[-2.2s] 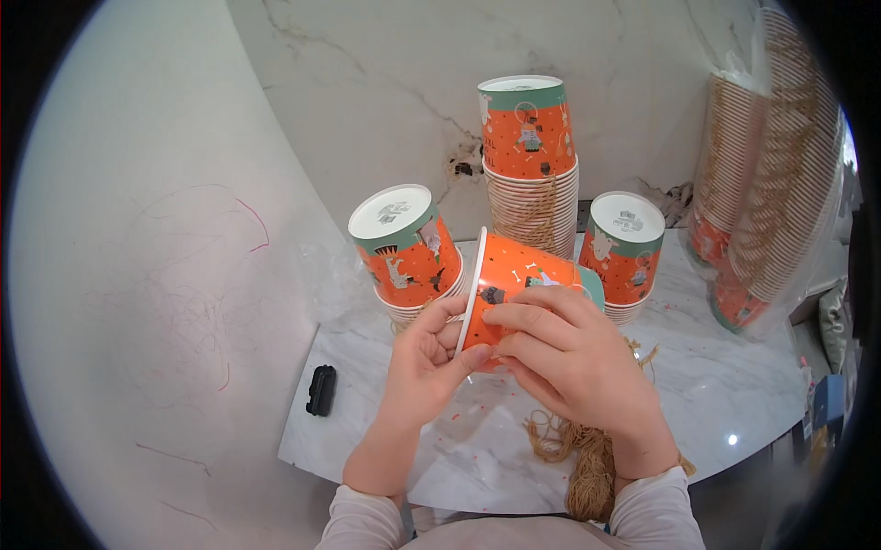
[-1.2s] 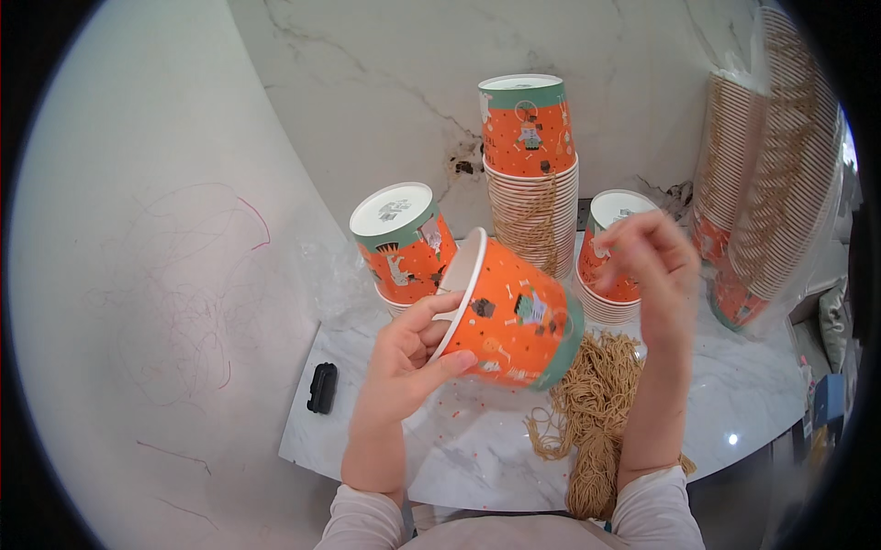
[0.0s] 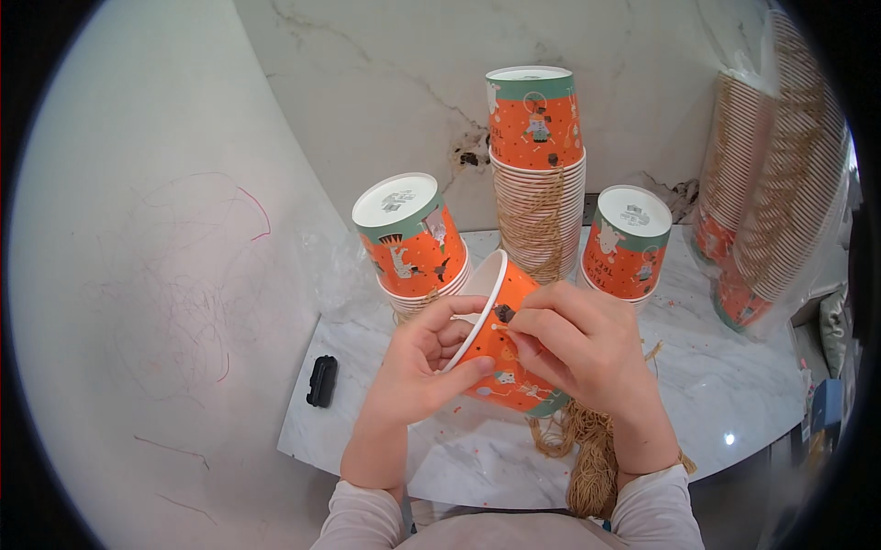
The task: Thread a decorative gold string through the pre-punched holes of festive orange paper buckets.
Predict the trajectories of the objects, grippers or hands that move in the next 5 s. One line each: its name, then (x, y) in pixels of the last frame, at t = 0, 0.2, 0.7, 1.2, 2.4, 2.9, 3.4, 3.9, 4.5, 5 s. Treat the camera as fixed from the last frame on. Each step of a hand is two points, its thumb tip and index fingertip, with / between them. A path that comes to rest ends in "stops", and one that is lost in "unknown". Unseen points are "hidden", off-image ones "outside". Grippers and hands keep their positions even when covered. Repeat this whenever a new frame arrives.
orange paper bucket: (507, 337) (506, 337) (511, 340) (507, 353) (516, 377) (517, 376) (536, 385) (535, 388) (531, 394) (527, 392)
gold string: (507, 326) (506, 326) (508, 325) (503, 325) (511, 312) (501, 318) (498, 323) (498, 326) (491, 317) (479, 347)
left hand: (490, 363)/(487, 302) (492, 369)/(489, 303) (497, 365)/(492, 302) (469, 318)/(492, 301) (490, 314)/(493, 308) (489, 317)/(487, 311) (495, 326)/(499, 312) (486, 311)/(495, 322) (487, 312)/(474, 309) (485, 327)/(475, 319)
right hand: (525, 340)/(525, 327) (525, 341)/(525, 327) (523, 339)/(528, 327) (520, 335)/(525, 326) (530, 317)/(532, 305) (506, 328)/(513, 320) (511, 329)/(519, 319) (515, 328)/(522, 319) (514, 330)/(518, 323) (512, 308)/(516, 307)

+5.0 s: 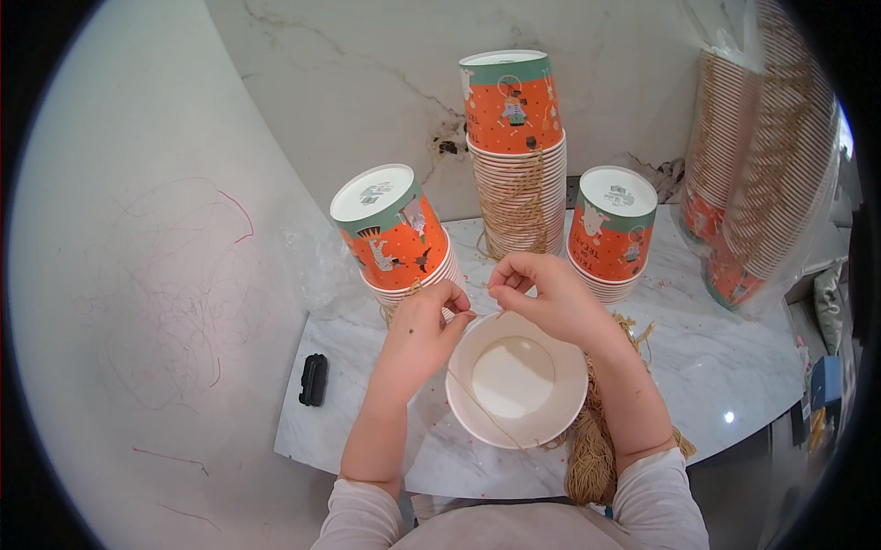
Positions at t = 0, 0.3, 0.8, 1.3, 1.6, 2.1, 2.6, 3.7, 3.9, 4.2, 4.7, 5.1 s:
orange paper bucket: (516, 379) (515, 370) (510, 369) (517, 376) (519, 365) (499, 367) (498, 375) (488, 373) stops
gold string: (465, 337) (467, 336) (462, 340) (466, 335) (461, 332) (458, 333) (467, 332) (448, 341) (446, 351) (482, 303) (485, 310) (475, 300)
left hand: (470, 316)/(460, 308) (468, 316)/(462, 305) (472, 311)/(466, 305) (470, 313)/(466, 307) (463, 321)/(458, 311) (474, 301)/(471, 295) (485, 314)/(491, 298) (471, 295)/(475, 293) (474, 288)/(480, 294) (472, 294)/(484, 300) (474, 302)/(480, 305) (477, 305)/(473, 295)
right hand: (495, 296)/(500, 294) (499, 296)/(499, 288) (489, 302)/(488, 295) (489, 288)/(488, 282) (506, 274)/(506, 268) (492, 293)/(487, 284) (499, 298)/(498, 291) (491, 307)/(499, 299) stops

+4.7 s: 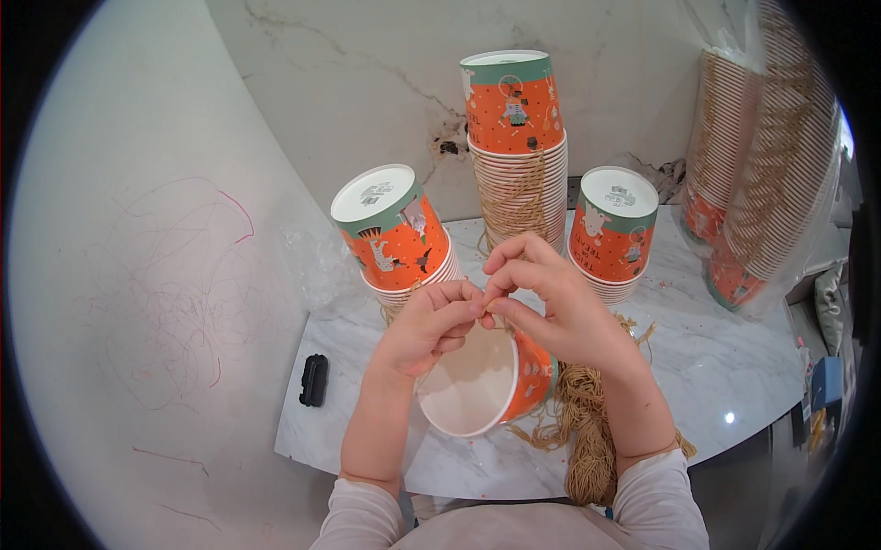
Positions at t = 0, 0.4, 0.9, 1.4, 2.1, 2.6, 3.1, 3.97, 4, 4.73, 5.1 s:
orange paper bucket: (489, 374) (486, 368) (498, 346) (493, 364) (486, 349) (486, 353) (493, 351) (474, 365) (476, 366) (476, 371) (482, 374)
gold string: (486, 311) (477, 301) (486, 289) (484, 294) (477, 290) (487, 293) (480, 293) (475, 312) (477, 313) (469, 306) (480, 329)
left hand: (475, 303)/(482, 306) (478, 306)/(474, 295) (476, 296)/(471, 289) (476, 297)/(471, 288) (472, 295)/(452, 296) (472, 298)/(470, 293) (474, 298)/(469, 298) (458, 311)/(449, 313) (458, 311)/(449, 313) (464, 306)/(458, 300) (480, 323)/(466, 285)
right hand: (499, 307)/(500, 300) (494, 304)/(495, 298) (492, 281)/(489, 276) (488, 285)/(485, 277) (489, 291)/(489, 281) (491, 288)/(487, 290) (485, 297)/(481, 288) (496, 304)/(498, 294) (496, 304)/(499, 294) (477, 324)/(480, 315) (483, 336)/(484, 319)

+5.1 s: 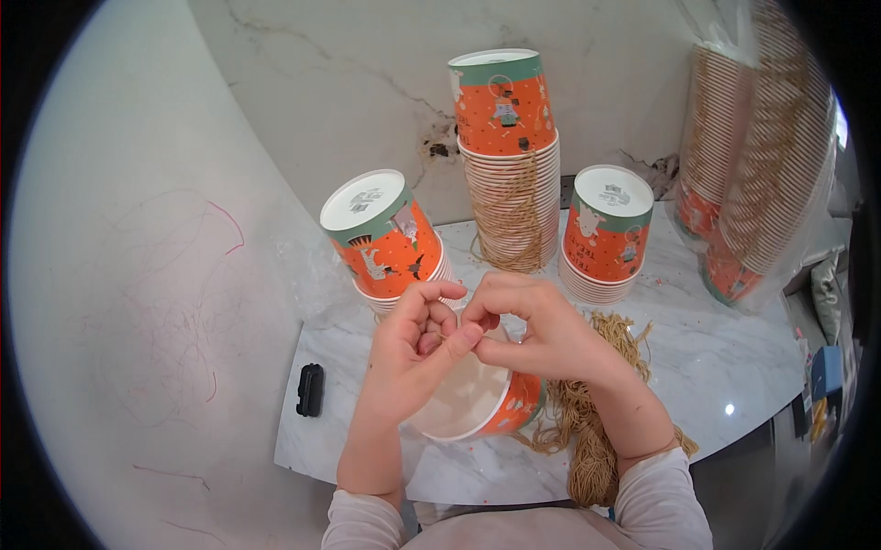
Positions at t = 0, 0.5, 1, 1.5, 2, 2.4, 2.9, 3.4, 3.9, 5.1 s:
orange paper bucket: (479, 382) (488, 380) (481, 385) (416, 349) (397, 356) (344, 359) (296, 177) (350, 208) (365, 212) (375, 234)
gold string: (475, 337) (463, 336) (437, 339) (367, 305) (289, 337) (260, 335) (266, 250) hidden hidden hidden
left hand: (474, 331)/(459, 292) (429, 350)/(423, 331) (370, 335)/(392, 343) (289, 312)/(317, 330) (236, 312)/(250, 323) (243, 296)/(237, 294) (250, 279)/(258, 249) (319, 255)/(319, 235) (328, 258)/(327, 242) (376, 269)/(332, 245)
right hand: (479, 345)/(479, 326) (500, 333)/(504, 324) (490, 348)/(494, 338) (478, 362)/(460, 309) (508, 395)/(463, 285) (468, 420)/(419, 294) (319, 216)/(354, 107) (329, 223)/(371, 156) (360, 216)/(392, 158) (362, 247)/(393, 193)

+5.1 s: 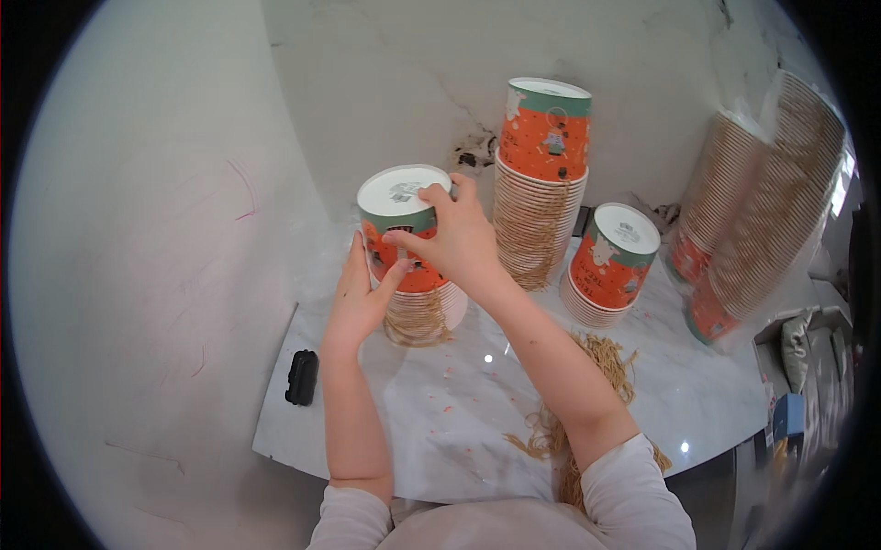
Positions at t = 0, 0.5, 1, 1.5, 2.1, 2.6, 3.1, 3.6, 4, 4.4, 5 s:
orange paper bucket: (614, 256) (614, 256) (612, 256) (623, 245) (574, 217) (561, 270) (532, 285) (542, 297) (538, 292) stops
left hand: (400, 263)/(354, 231) (407, 270)/(359, 232) (406, 275)/(356, 235) (414, 276)/(355, 234) (517, 317)/(501, 263) (522, 332)/(525, 294) (494, 307)/(495, 268) (518, 338)/(520, 295) (507, 322)/(507, 274) (502, 316)/(497, 269) (494, 308)/(493, 266)
right hand: (393, 239)/(430, 192) (578, 240)/(597, 215) (627, 265)/(635, 250) (640, 245)/(650, 233) (648, 269)/(667, 249) (607, 259)/(620, 252) (586, 308)/(610, 290) (591, 275)/(608, 279) (586, 291)/(603, 290) (586, 302)/(608, 300) (588, 306)/(607, 297)

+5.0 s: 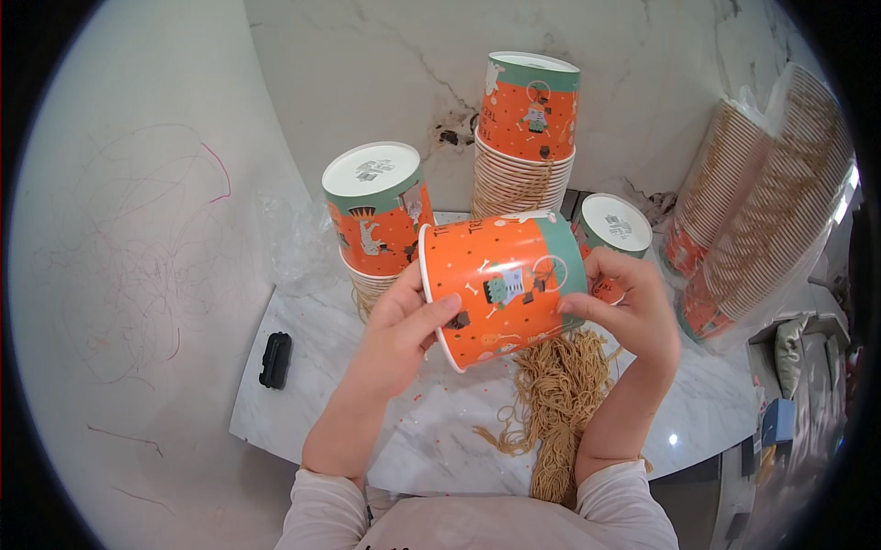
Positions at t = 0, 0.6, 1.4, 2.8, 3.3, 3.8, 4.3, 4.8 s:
orange paper bucket: (502, 286) (478, 328) (463, 337) (460, 361) (466, 358) (472, 358) (475, 365) (484, 344)
gold string: hidden hidden hidden (551, 309) (480, 294) (484, 295) (483, 300) (522, 275)
left hand: (456, 298)/(461, 251) (457, 332)/(470, 296) (464, 338)/(472, 280) (453, 291)/(441, 252) (463, 306)/(464, 293) (461, 302)/(464, 297) (460, 300)/(465, 305) (454, 306)/(463, 272)
right hand: (564, 300)/(587, 291) (561, 290)/(578, 284) (568, 337)/(573, 335) (484, 229)/(486, 236) (498, 288)/(502, 293) (486, 302)/(491, 288) (494, 306)/(492, 292) (510, 282)/(515, 273)

